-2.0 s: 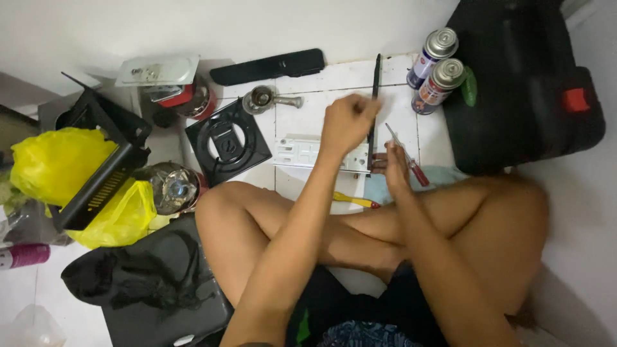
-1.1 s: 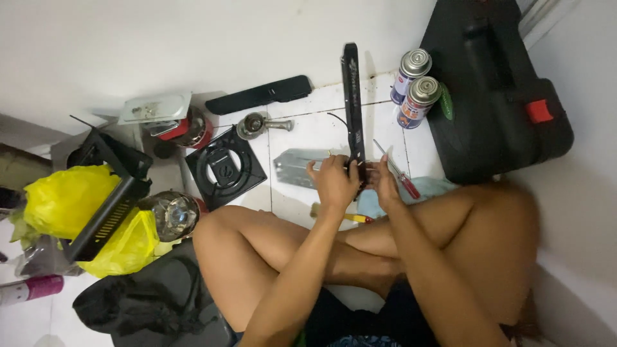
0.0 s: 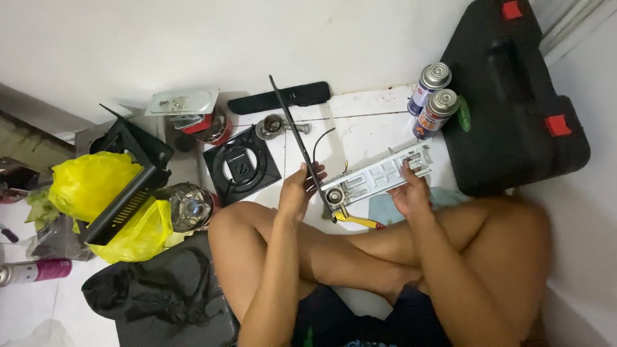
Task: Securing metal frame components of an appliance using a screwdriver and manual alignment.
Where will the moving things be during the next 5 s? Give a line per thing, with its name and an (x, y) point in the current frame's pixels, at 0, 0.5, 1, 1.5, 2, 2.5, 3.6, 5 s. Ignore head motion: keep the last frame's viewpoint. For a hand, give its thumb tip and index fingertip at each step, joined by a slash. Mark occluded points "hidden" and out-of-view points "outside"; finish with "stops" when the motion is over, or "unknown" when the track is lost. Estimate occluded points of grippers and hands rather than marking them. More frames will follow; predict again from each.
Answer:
silver metal stove frame with attached black panel: (374, 177) (368, 174) (361, 169) (356, 166) (356, 165) (354, 164) (351, 155) (378, 155)
left hand: (301, 164)/(316, 165) (310, 164)/(309, 160) (302, 162)/(299, 155) (303, 159)/(293, 150) (305, 164)/(291, 150) (301, 162)/(284, 147) (308, 165)/(286, 154) (314, 162)/(301, 144)
right hand: (407, 164)/(401, 160) (401, 165)/(400, 160) (390, 162)/(388, 159) (393, 162)/(413, 158) (392, 165)/(418, 153) (389, 167)/(413, 156) (336, 198)/(337, 192) (424, 158)/(411, 150)

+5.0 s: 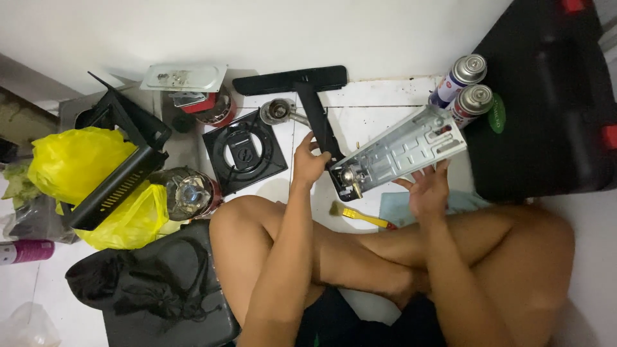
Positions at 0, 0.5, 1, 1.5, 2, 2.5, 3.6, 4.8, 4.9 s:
silver metal stove frame with attached black panel: (397, 152) (390, 172) (375, 183) (383, 161) (385, 163) (387, 164) (387, 157) (375, 159) (375, 159)
left hand: (327, 155)/(313, 133) (333, 166)/(329, 140) (326, 164)/(323, 137) (343, 168)/(330, 155) (345, 175)/(341, 179) (344, 171)/(341, 172) (338, 161)/(322, 155) (360, 186)/(355, 174) (360, 185)/(355, 174)
right hand: (449, 160)/(433, 149) (410, 203)/(417, 168) (390, 212)/(392, 177) (419, 160)/(413, 159) (414, 151)/(410, 147) (411, 170)/(407, 164) (389, 184)/(386, 161) (395, 193)/(383, 163) (394, 191)/(386, 162)

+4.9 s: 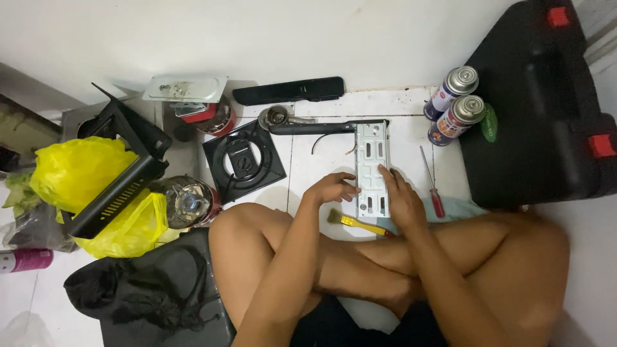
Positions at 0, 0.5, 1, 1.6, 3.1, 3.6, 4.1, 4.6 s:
long black stove side panel: (289, 92) (289, 92) (289, 92) (289, 92) (281, 97) (348, 100) (368, 197) (344, 211)
left hand: (358, 192)/(352, 180) (357, 192)/(353, 181) (357, 194)/(354, 182) (326, 135)/(325, 126) (323, 94)/(331, 89) (403, 115)/(408, 111) (435, 226)/(436, 219) (374, 224)/(375, 175)
right hand: (391, 196)/(383, 168) (394, 197)/(396, 165) (391, 182)/(390, 198) (402, 169)/(400, 181) (389, 174)/(388, 182) (428, 158)/(408, 166) (434, 191)/(427, 194) (414, 219)/(398, 207)

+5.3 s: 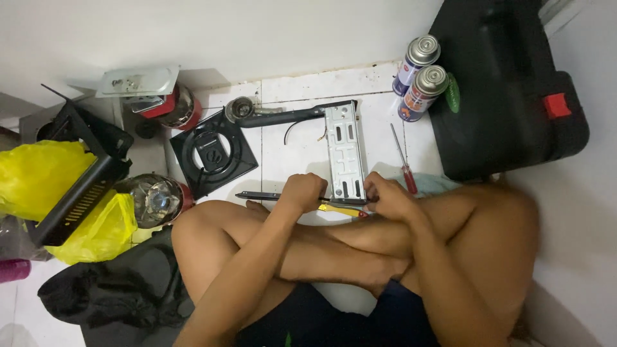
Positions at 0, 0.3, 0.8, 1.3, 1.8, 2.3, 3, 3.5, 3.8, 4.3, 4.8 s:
silver metal stove frame with attached black panel: (344, 152) (344, 152) (341, 143) (342, 148) (346, 146) (344, 144) (346, 131) stops
long black stove side panel: (301, 200) (301, 181) (308, 187) (304, 192) (302, 192) (302, 189) (297, 187) (302, 184) (305, 184) (307, 183) (307, 178)
left hand: (314, 200)/(317, 196) (315, 186)/(320, 182) (316, 189)/(322, 189) (311, 192)/(317, 194) (312, 193)/(317, 192) (316, 193)/(318, 189) (308, 188)/(310, 183) (317, 184)/(321, 176) (322, 182)/(328, 175) (325, 182)/(326, 180) (328, 184)/(328, 177)
right hand: (367, 210)/(365, 190) (362, 207)/(365, 184) (354, 179)/(357, 177) (351, 170)/(354, 173) (353, 166)/(356, 169) (349, 170)/(350, 170) (359, 196)/(360, 181) (365, 186)/(366, 180) (374, 183)/(373, 174) (381, 205)/(381, 206) (370, 189)/(371, 185)

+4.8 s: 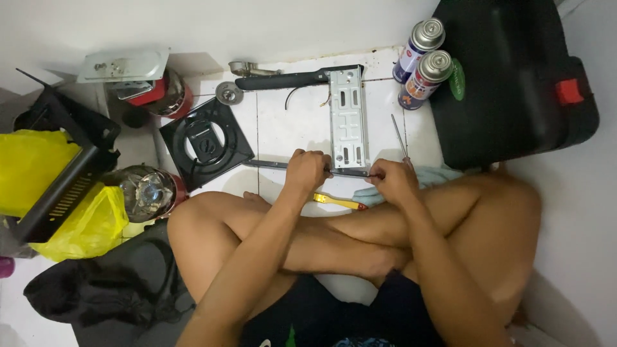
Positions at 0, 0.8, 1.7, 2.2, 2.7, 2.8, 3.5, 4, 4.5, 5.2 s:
left hand: (328, 174)/(328, 168) (325, 174)/(326, 170) (329, 176)/(327, 170) (326, 175)/(325, 170) (326, 177)/(326, 169) (326, 178)/(326, 169) (326, 173)/(325, 169) (322, 166)/(318, 147) (225, 137)/(224, 136) (217, 130)/(219, 137)
right hand: (372, 180)/(373, 176) (370, 175)/(371, 169) (370, 175)/(372, 168) (368, 176)/(371, 169) (368, 179)/(372, 170) (368, 179)/(371, 170) (363, 177)/(370, 170) (368, 183)/(375, 166) (393, 167)/(397, 158) (397, 159)/(401, 153)

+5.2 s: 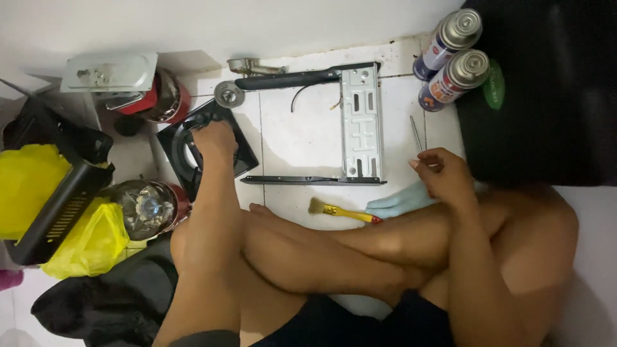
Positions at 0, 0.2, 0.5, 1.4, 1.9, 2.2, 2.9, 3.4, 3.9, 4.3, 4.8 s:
red-handled screwdriver: (422, 152) (422, 152) (425, 159) (439, 173) (444, 175) (440, 172) (432, 171) (430, 173) (422, 172) stops
left hand: (221, 134)/(223, 141) (221, 137)/(219, 140) (240, 127)/(236, 129) (364, 190)/(364, 181) (369, 190)/(368, 181) (368, 187)/(370, 179) (358, 175)/(364, 172) (356, 174)/(361, 170) (347, 168)/(353, 163) (347, 170)/(353, 166) (360, 178)/(361, 170)
right hand: (416, 166)/(420, 159) (425, 163)/(430, 157) (429, 172)/(432, 169) (481, 157)/(462, 162) (490, 162)/(468, 162) (480, 159)/(462, 161) (472, 164)/(456, 160) (471, 165)/(456, 160) (459, 173)/(445, 163) (450, 171)/(442, 160) (454, 166)/(441, 159)

